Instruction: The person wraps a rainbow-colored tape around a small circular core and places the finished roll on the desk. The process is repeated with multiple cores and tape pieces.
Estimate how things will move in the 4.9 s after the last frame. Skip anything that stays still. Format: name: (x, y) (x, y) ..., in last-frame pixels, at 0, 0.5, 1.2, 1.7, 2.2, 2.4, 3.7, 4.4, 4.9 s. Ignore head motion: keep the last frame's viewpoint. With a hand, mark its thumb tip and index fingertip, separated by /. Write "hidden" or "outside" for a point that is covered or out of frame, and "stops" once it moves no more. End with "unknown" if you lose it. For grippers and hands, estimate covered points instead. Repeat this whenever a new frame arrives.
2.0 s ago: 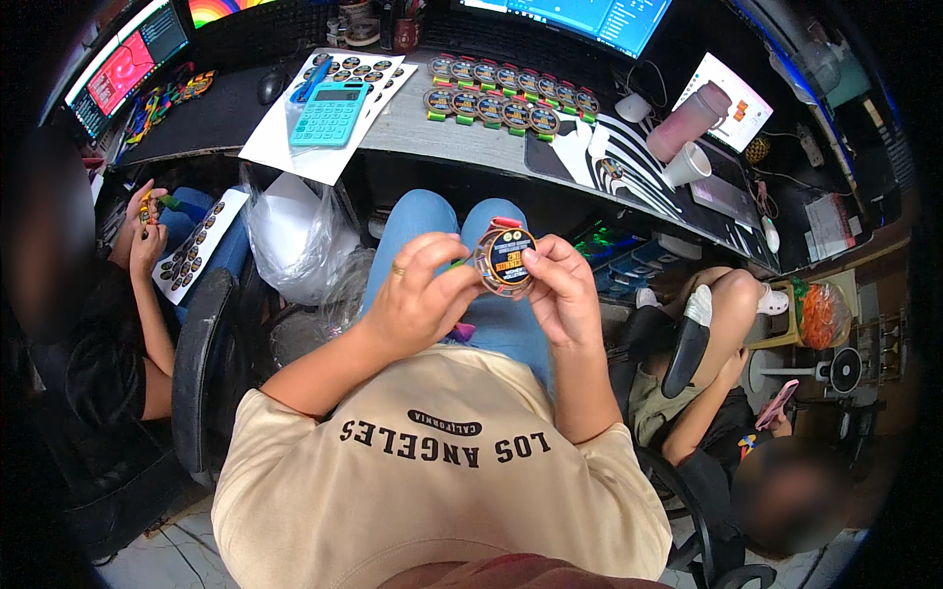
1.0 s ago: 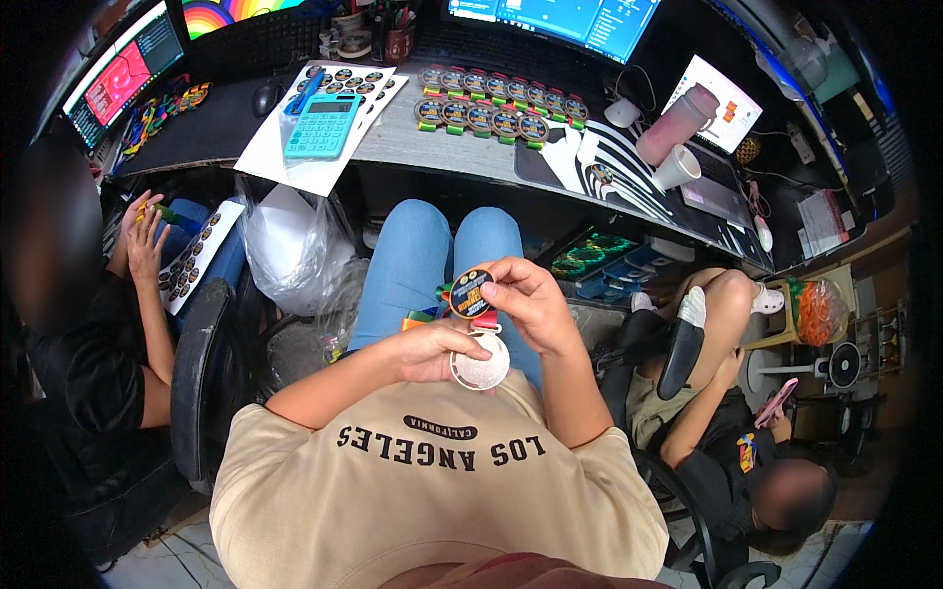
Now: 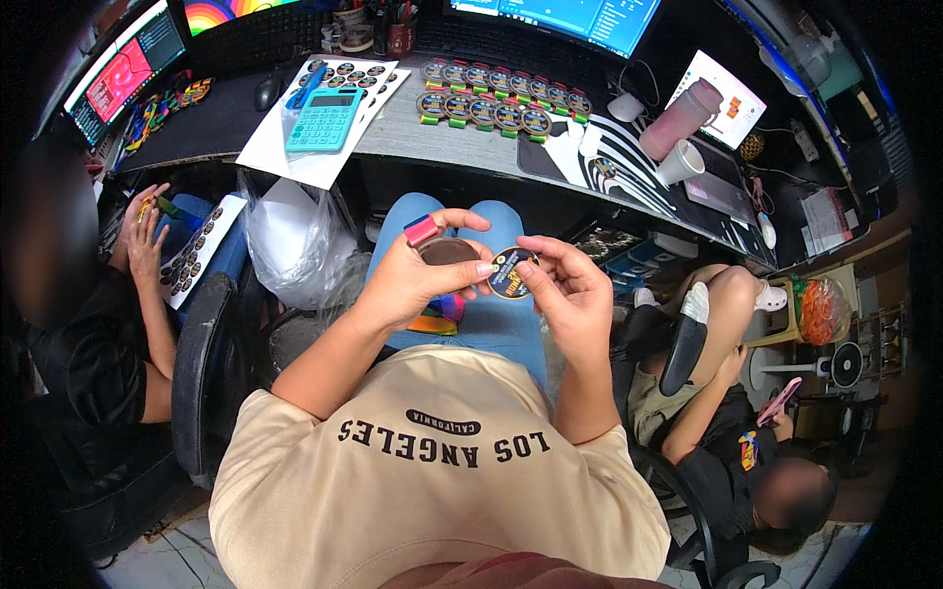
bronze medal with rainbow ribbon: (448, 255) (456, 262) (459, 267) (447, 264) (457, 267) (459, 268) (462, 263) (455, 263) (463, 300)
round black printed sticker: (511, 272) (511, 275) (504, 281) (510, 280) (512, 279) (512, 280) (505, 276) (515, 253) (472, 304)
left hand: (485, 269)/(482, 227) (492, 280)/(488, 236) (495, 284)/(489, 240) (485, 279)/(481, 243) (494, 284)/(488, 242) (496, 284)/(488, 242) (494, 277)/(487, 250) (486, 256)/(484, 240) (462, 227)/(520, 260)
right hand: (522, 268)/(522, 241) (521, 272)/(519, 250) (516, 279)/(512, 255) (522, 276)/(520, 254) (523, 277)/(521, 255) (523, 278)/(522, 255) (509, 276)/(503, 253) (527, 281)/(516, 266) (488, 329)/(483, 319)

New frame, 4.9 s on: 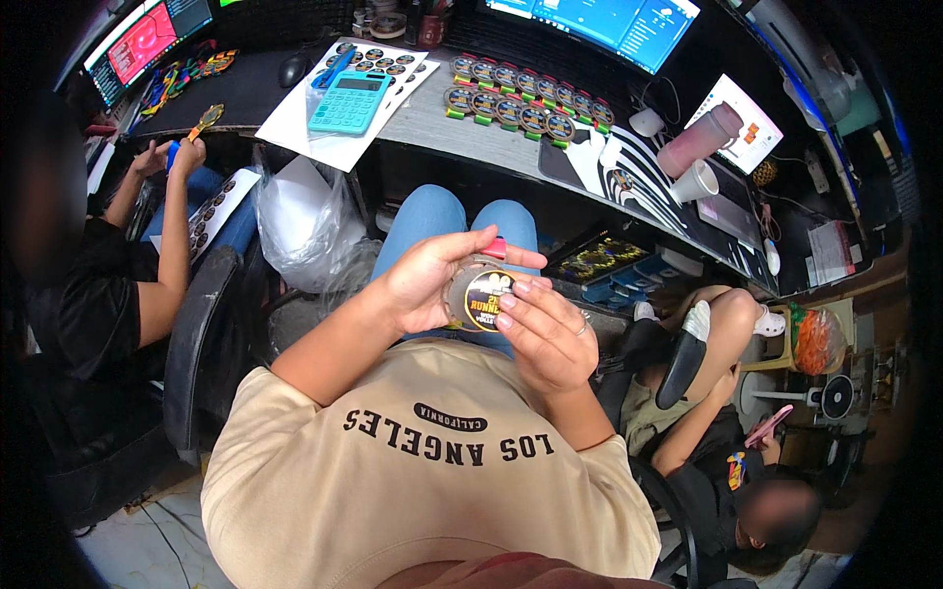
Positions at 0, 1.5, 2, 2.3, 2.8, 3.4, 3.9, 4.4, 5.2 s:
bronze medal with rainbow ribbon: (479, 294) (472, 305) (481, 292) (471, 275) (467, 255) (468, 247) (463, 244) (466, 263) (467, 348)
round black printed sticker: (489, 299) (473, 307) (483, 291) (471, 275) (467, 255) (468, 248) (463, 244) (466, 263) hidden
left hand: (486, 222)/(539, 261) (499, 242)/(536, 257) (509, 257)/(532, 250) (492, 237)/(510, 233) (450, 184)/(509, 207) (445, 176)/(508, 200) (441, 172)/(504, 194) (443, 165)/(504, 241) (503, 341)/(521, 331)
right hand: (502, 326)/(499, 315) (500, 324)/(490, 311) (493, 322)/(496, 311) (613, 228)/(618, 224) (461, 282)/(468, 230) (445, 314)/(446, 261) (471, 305)/(471, 252) (570, 245)/(500, 242) (657, 37)/(607, 5)

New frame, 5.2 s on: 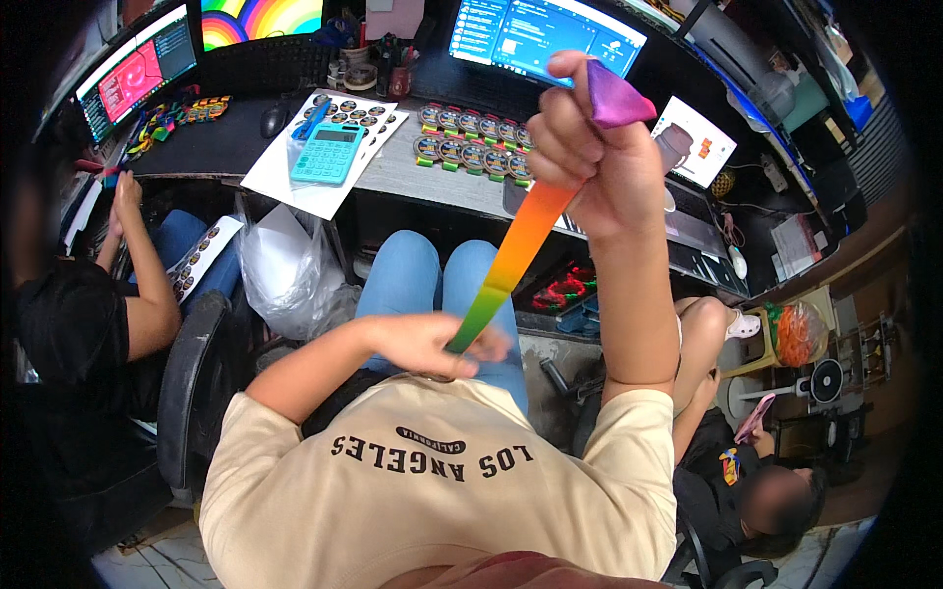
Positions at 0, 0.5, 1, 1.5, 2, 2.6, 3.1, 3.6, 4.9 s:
bronze medal with rainbow ribbon: (449, 365) (436, 347) (420, 345) (477, 323) (438, 339) (432, 339) (454, 326) (456, 325) (499, 330)
left hand: (482, 364)/(497, 355) (532, 213)/(542, 253) (529, 181)/(556, 191) (560, 203)/(577, 177) (538, 210)/(553, 189) (549, 213)/(559, 188) (557, 204)/(550, 166) (531, 156)/(525, 127) (476, 291)/(502, 271)
right hand: (586, 85)/(545, 63) (615, 225)/(646, 107) (545, 227)/(575, 217) (504, 259)/(515, 245) (487, 276)/(500, 255) (493, 283)/(503, 281) (470, 313)/(470, 294) (463, 310)/(468, 291) (541, 279)/(532, 272)

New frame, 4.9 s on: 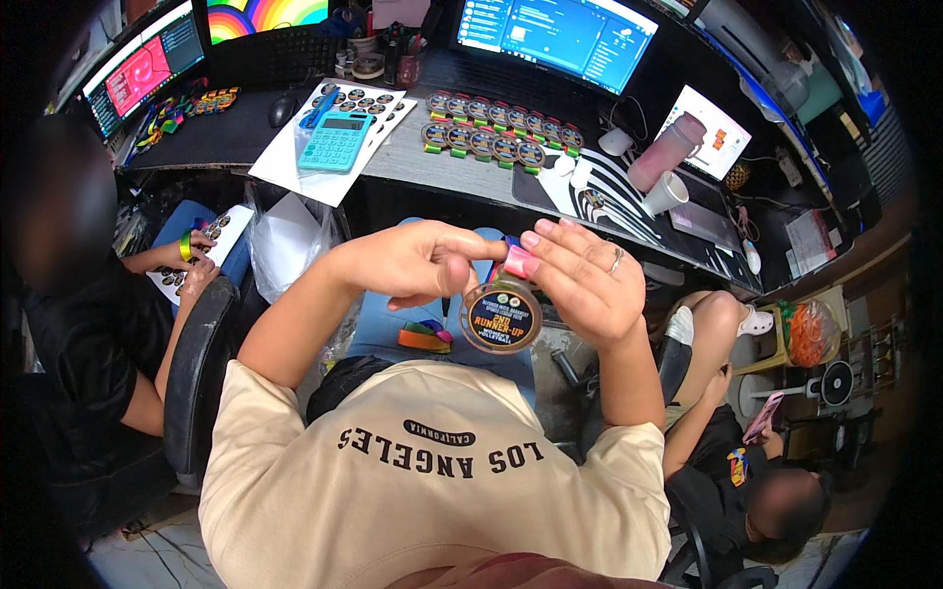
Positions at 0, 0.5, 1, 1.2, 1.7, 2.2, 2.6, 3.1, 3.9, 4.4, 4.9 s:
bronze medal with rainbow ribbon: (501, 318) (501, 258) (524, 229) (531, 220) (571, 211) (625, 240) (619, 164) (555, 161) stops
round black printed sticker: (501, 318) (501, 258) (524, 229) (531, 220) (571, 211) (625, 240) (619, 164) (555, 161) stops
left hand: (476, 277)/(506, 257) (494, 260)/(511, 210) (519, 239)/(531, 222) (524, 227)/(532, 221) (541, 206)/(553, 213) (603, 199)/(587, 169) (614, 221)/(607, 188) (558, 246)/(556, 213) (563, 226)/(556, 198) (558, 234)/(553, 207) (454, 306)/(444, 300)
right hand: (545, 266)/(535, 258) (517, 258)/(533, 223) (537, 242)/(540, 238) (545, 238)/(547, 242) (582, 235)/(602, 231) (634, 260)/(653, 260) (628, 184)/(639, 178) (559, 167)/(565, 165) (556, 166)/(562, 168) (603, 171)/(608, 175) (601, 217)/(613, 218)

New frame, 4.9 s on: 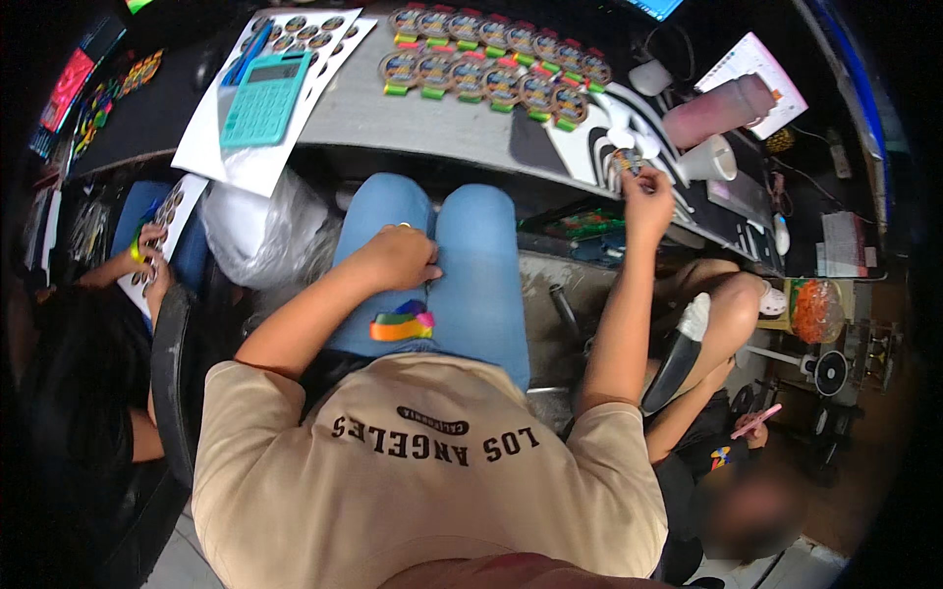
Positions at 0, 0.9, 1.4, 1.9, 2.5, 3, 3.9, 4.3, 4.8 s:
bronze medal with rainbow ribbon: (401, 322) (406, 335) (438, 268) (451, 272) (477, 248) (372, 349) (391, 393) (395, 393) (380, 401)
round black printed sticker: (628, 162) (631, 99) (643, 113) (632, 125) (509, 236) (481, 353) (477, 373) stops
left hand: (435, 282)/(424, 270) (432, 313)/(432, 290) (431, 259)/(433, 250) (446, 246)/(445, 228) (485, 342)/(482, 292) (433, 279)/(444, 222) (462, 334)/(471, 265) (463, 333)/(474, 274) (457, 339)/(463, 281)
right hand: (625, 173)/(639, 175) (631, 102)/(623, 97) (646, 117)/(632, 113) (639, 135)/(625, 136) (529, 227)/(523, 232) (514, 308)/(512, 286) (507, 317)/(503, 292) stops

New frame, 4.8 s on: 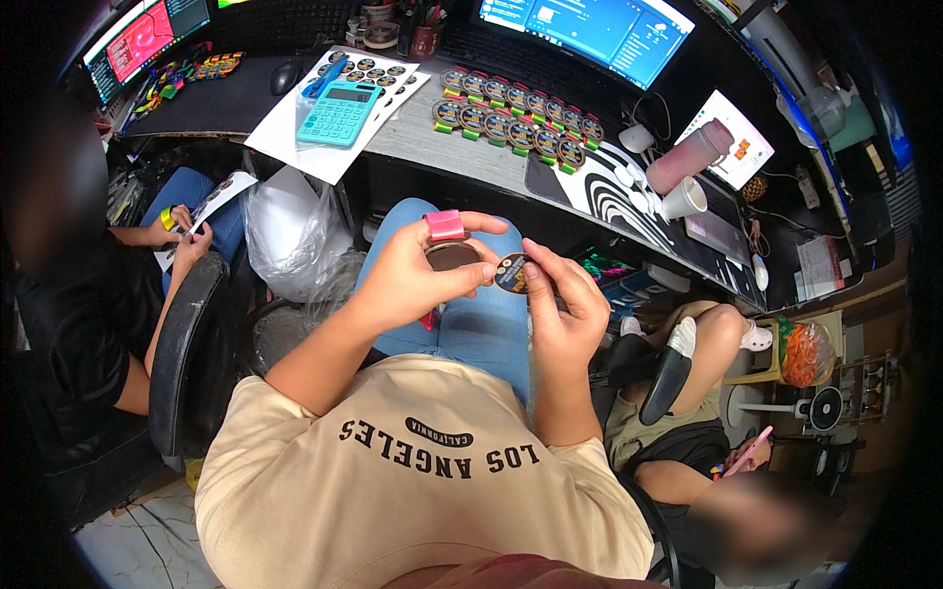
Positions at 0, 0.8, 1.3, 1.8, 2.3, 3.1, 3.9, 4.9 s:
bronze medal with rainbow ribbon: (452, 258) (461, 260) (458, 260) (456, 276) (458, 257) (459, 286) (464, 288) hidden
round black printed sticker: (514, 272) (512, 275) (514, 276) (503, 280) (511, 262) (504, 290) (467, 290) (467, 291)
left hand: (494, 270)/(500, 233) (496, 272)/(506, 236) (498, 284)/(501, 240) (495, 271)/(502, 247) (492, 254)/(493, 224) (456, 210)/(514, 245) (465, 210)/(527, 245) unknown
right hand: (529, 269)/(528, 245) (527, 271)/(525, 248) (523, 271)/(529, 251) (513, 272)/(517, 253) (523, 261)/(530, 252) (518, 303)/(518, 298) (488, 313)/(482, 309) (488, 310)/(480, 307)

